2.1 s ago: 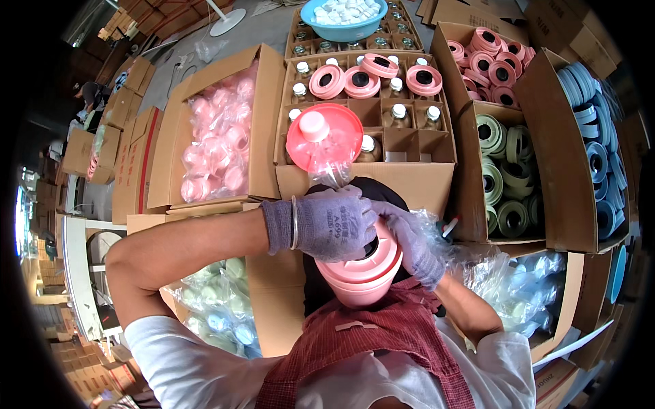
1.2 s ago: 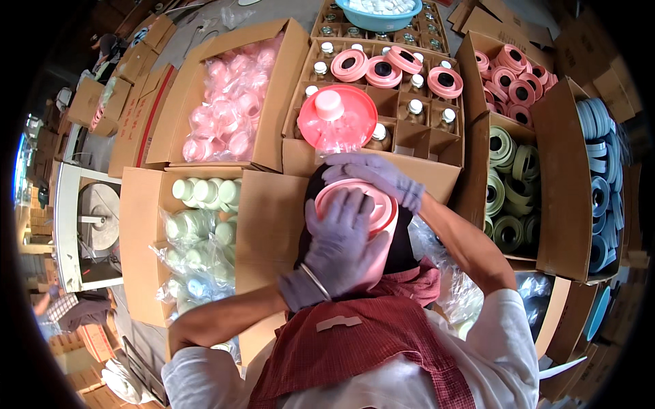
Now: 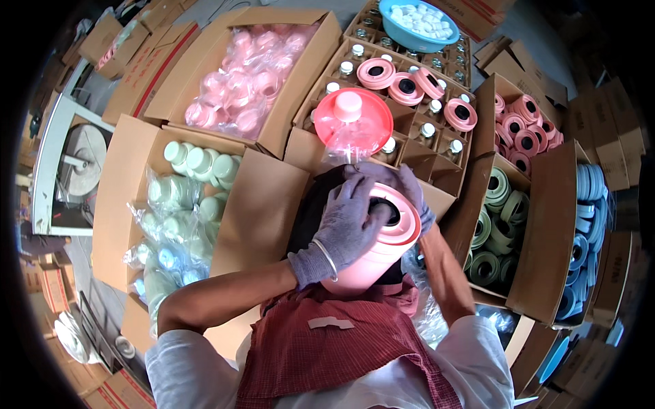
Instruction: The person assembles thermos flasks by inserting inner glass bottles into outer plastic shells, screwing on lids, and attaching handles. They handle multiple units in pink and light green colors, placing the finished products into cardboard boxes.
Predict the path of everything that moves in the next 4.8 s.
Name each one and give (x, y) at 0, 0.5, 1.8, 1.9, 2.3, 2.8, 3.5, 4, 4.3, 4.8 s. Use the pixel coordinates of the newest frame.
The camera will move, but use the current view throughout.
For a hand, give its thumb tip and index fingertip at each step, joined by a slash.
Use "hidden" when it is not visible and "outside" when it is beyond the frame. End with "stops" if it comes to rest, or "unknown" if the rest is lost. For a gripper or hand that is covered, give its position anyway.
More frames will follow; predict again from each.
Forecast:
pink thermos flask: (370, 243) (356, 262) (361, 266) (357, 266) (363, 263) (366, 279) (367, 266) (363, 277) (359, 263) (361, 260)
left hand: (371, 203)/(370, 175) (372, 202)/(393, 212) (353, 287)/(348, 244) (344, 281)/(350, 240) (359, 294)/(338, 238) (338, 299)/(342, 242) (353, 286)/(345, 239) (353, 300)/(345, 246) (342, 283)/(342, 244) (354, 292)/(335, 242)
right hand: (399, 164)/(360, 170) (392, 321)/(359, 279) (386, 266)/(386, 216) (387, 287)/(386, 225) (388, 278)/(393, 222) (386, 318)/(373, 284) (390, 278)/(389, 231) (389, 302)/(386, 261) (396, 292)/(386, 232) (381, 265)/(376, 217)

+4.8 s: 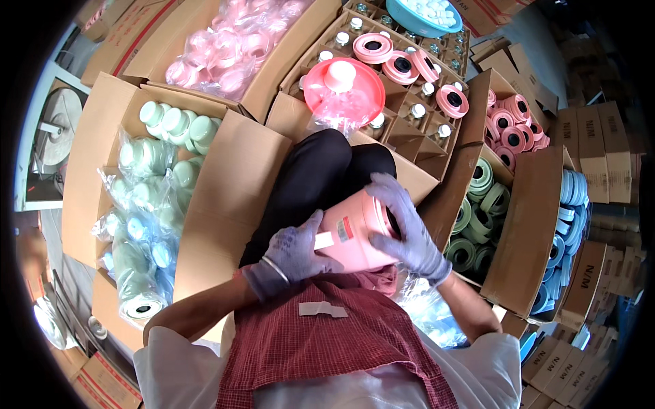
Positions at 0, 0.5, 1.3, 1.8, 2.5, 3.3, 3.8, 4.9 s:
pink thermos flask: (350, 234) (338, 203) (325, 239) (324, 240) (335, 244) (374, 224) (352, 218) (252, 97)
left hand: (338, 269)/(320, 214) (313, 179)/(316, 144) (347, 193)/(373, 179) (361, 166)/(380, 155) (375, 171)/(368, 165) (352, 253)/(345, 198) (316, 257)/(304, 201) (234, 106)/(230, 119)
right hand: (373, 242)/(372, 189) (393, 148)/(372, 135) (374, 174)/(372, 130) (344, 206)/(334, 139) (359, 210)/(361, 135) (431, 185)/(407, 186) (409, 164)/(383, 167) (337, 87)/(334, 68)

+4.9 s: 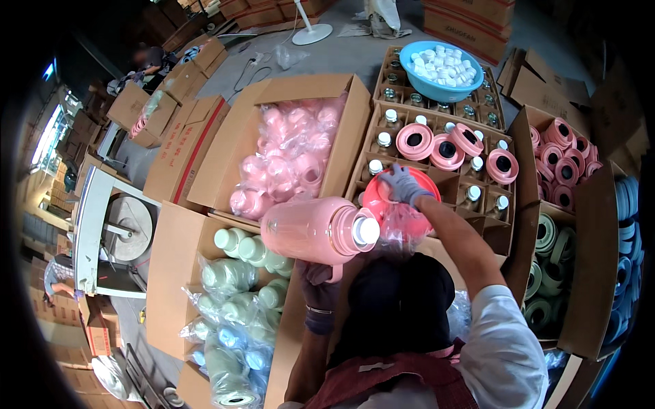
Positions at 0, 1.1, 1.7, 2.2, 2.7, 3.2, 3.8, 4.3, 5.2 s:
pink thermos flask: (313, 231) (417, 320) (418, 324) (418, 324) (418, 324) (418, 324) (409, 332) (401, 324) (236, 290)
pink cup lid: (387, 188) (435, 272) (437, 281) (437, 281) (437, 281) (437, 281) (421, 280) (398, 273) (209, 291)
clear plastic bag: hidden hidden (227, 207) (350, 198) (401, 195) (423, 212) (412, 295) (388, 324) (227, 292)
left hand: (300, 257)/(300, 270) (332, 280)/(337, 272) (221, 209)/(218, 205) (339, 194)/(346, 172) (423, 187)/(419, 175) (404, 204)/(404, 195) (357, 342)/(357, 330) (355, 321)/(356, 305) (240, 309)/(238, 311)
right hand: (387, 196)/(379, 177) (434, 253)/(424, 246) (429, 230)/(422, 225) (391, 170)/(384, 173) (454, 162)/(449, 156) (444, 226)/(451, 220) (435, 365)/(439, 358) (432, 375)/(429, 368) (348, 309)/(340, 298)

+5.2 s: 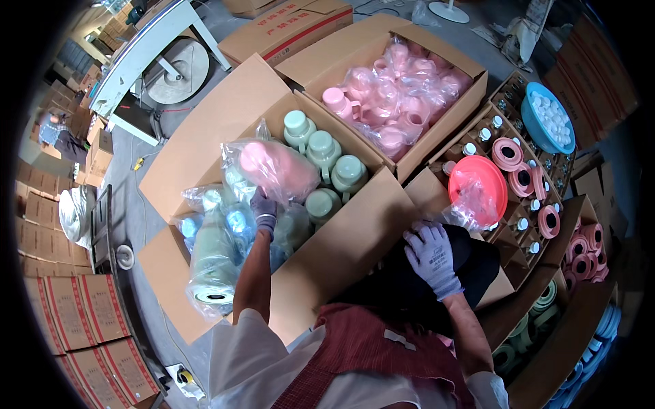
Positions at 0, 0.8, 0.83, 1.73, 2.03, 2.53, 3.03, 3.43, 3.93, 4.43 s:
pink thermos flask: (280, 172) (298, 178) stops
pink cup lid: (254, 157) (288, 168) stops
clear plastic bag: (272, 169) (293, 174) stops
light green thermos shell: (322, 208) (328, 202) (327, 201) (330, 190) (492, 240) (468, 298) (460, 295) (460, 295) (417, 290) (454, 290)
light green cup lid: (318, 203) (326, 197) (325, 196) (489, 191) stops
silver glass inner bottle: (518, 226) (518, 226) (518, 226) (518, 226) (518, 226) (520, 228) (532, 221) (538, 225) (512, 258) (477, 293)
left hand: (272, 193)/(268, 194) (326, 204)/(322, 179) (327, 203)/(323, 177) (315, 202)/(315, 160) (419, 301)/(448, 277) (494, 283)/(505, 279) (507, 220)/(507, 216) (540, 169)/(542, 178) (399, 250)/(406, 232) (437, 269)/(447, 255)
right hand: (407, 250)/(406, 235) (404, 250)/(406, 238) (404, 250)/(407, 238) (476, 205)/(483, 192) (545, 228)/(525, 204) (519, 231)/(528, 226) (536, 229)/(550, 223) (521, 283)/(548, 267) (423, 345)/(449, 325) (487, 341)/(529, 291)

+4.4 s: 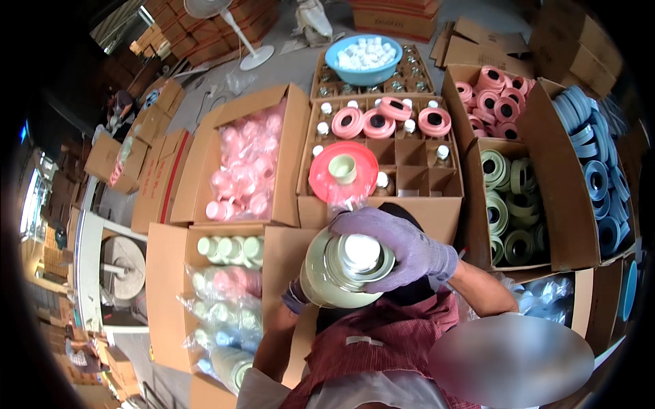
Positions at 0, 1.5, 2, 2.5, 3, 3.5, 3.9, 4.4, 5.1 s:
light green thermos shell: (338, 270) (368, 266) (371, 266) (371, 266) (371, 266) (371, 266) (371, 266) (371, 278) (375, 270)
silver glass inner bottle: (359, 255) (364, 236) (368, 239) (368, 239) (368, 239) (368, 239) hidden hidden hidden
light green screw base: hidden (515, 206) (439, 162) (362, 156) (359, 158) (374, 146) (359, 215) (369, 236) (375, 225)
left hand: (335, 263)/(336, 246) (368, 240)/(373, 228) (436, 172)/(431, 150) (357, 163)/(363, 157) (353, 178)/(346, 154) (390, 178)/(378, 138) (348, 246)/(359, 210) (368, 266)/(368, 231) (352, 198)/(372, 202)
right hand: (363, 291)/(339, 227) (503, 211)/(507, 209) (465, 158)/(467, 144) (384, 176)/(378, 143) (369, 184)/(364, 158) (378, 153)/(365, 142) (399, 178)/(388, 184) (379, 208)/(358, 223) (384, 217)/(377, 201)

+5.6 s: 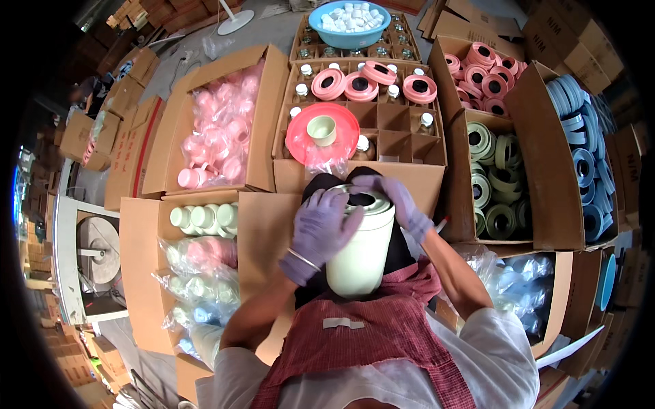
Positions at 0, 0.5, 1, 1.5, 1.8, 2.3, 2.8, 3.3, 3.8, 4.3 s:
light green thermos shell: (359, 248) (393, 267) (382, 237) (379, 239) (374, 231) (328, 197) (247, 134) (291, 121) (247, 155) (290, 242)
light green cup lid: (321, 130) (321, 130) (321, 130) (321, 130) (321, 130) (321, 130) (321, 131) (356, 154) (276, 229) hidden
light green screw base: (361, 202) (452, 253) (443, 240) (436, 239) (435, 234) (364, 154) (204, 120) (245, 96) (233, 96) (301, 213)
left hand: (354, 210)/(348, 198) (362, 247)/(363, 256) (372, 237)/(386, 224) (352, 225)/(360, 209) (360, 234)/(374, 210) (273, 206)/(274, 195) (241, 162)/(257, 146) (289, 160)/(309, 142) (225, 185)/(237, 170) (247, 235)/(255, 232)
right hand: (377, 180)/(356, 182) (449, 223)/(436, 214) (429, 216)/(417, 201) (438, 196)/(424, 189) (430, 190)/(408, 194) (374, 132)/(364, 121) (325, 152)/(327, 132) (376, 123)/(364, 120) (357, 156)/(354, 154) (336, 153)/(337, 152)

